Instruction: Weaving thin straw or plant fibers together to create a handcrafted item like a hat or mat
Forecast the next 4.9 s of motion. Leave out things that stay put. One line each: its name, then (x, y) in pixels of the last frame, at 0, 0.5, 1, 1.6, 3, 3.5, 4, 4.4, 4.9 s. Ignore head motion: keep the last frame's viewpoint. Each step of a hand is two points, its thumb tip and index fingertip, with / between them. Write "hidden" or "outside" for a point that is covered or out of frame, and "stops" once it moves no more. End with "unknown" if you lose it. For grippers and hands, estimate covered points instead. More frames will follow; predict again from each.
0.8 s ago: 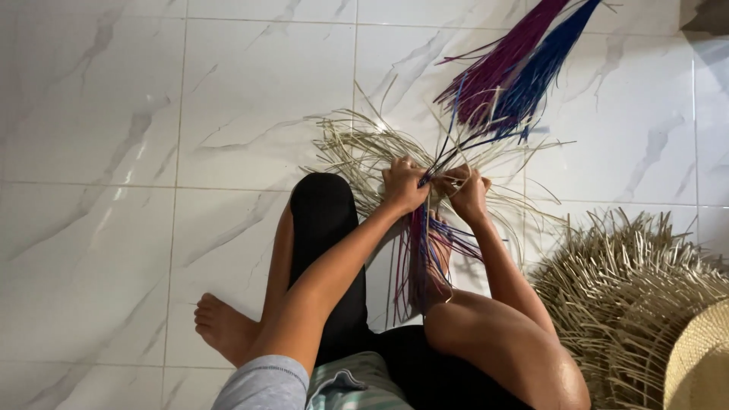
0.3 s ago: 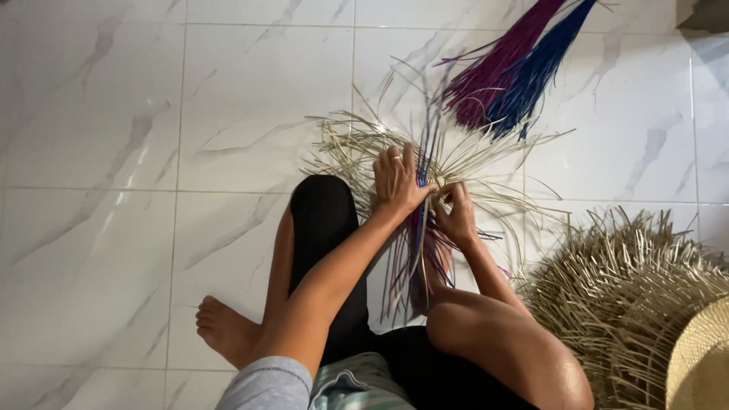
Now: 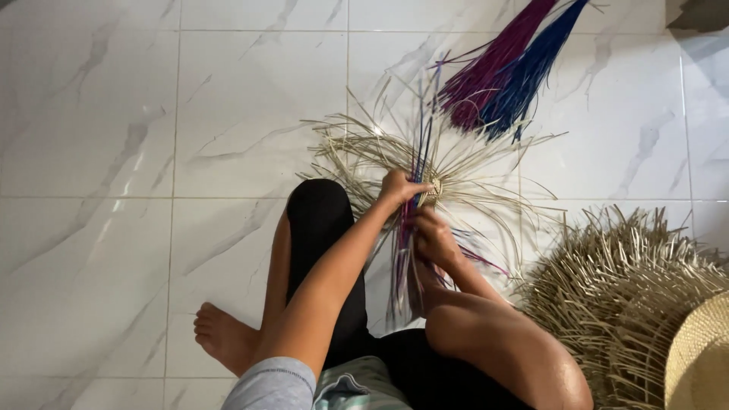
left hand: (432, 189)/(416, 191) (429, 185)/(419, 179) (426, 176)/(408, 192) (416, 190)/(414, 187) (406, 185)/(404, 181) (412, 182)/(413, 180) stops
right hand: (419, 228)/(408, 225) (432, 185)/(428, 177) (423, 186)/(422, 177) (443, 179)/(441, 190) (425, 161)/(430, 157) (411, 181)/(430, 177) (413, 176)/(423, 175) (415, 179)/(431, 174) (423, 188)/(432, 185)

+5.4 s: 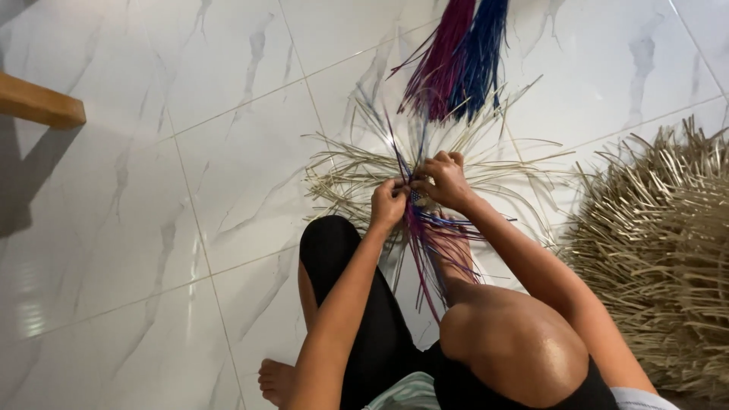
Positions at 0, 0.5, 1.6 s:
left hand: (406, 187)/(405, 186) (413, 188)/(410, 187) (422, 187)/(420, 185)
right hand: (411, 187)/(424, 181) (414, 181)/(423, 175) (425, 180)/(429, 174)

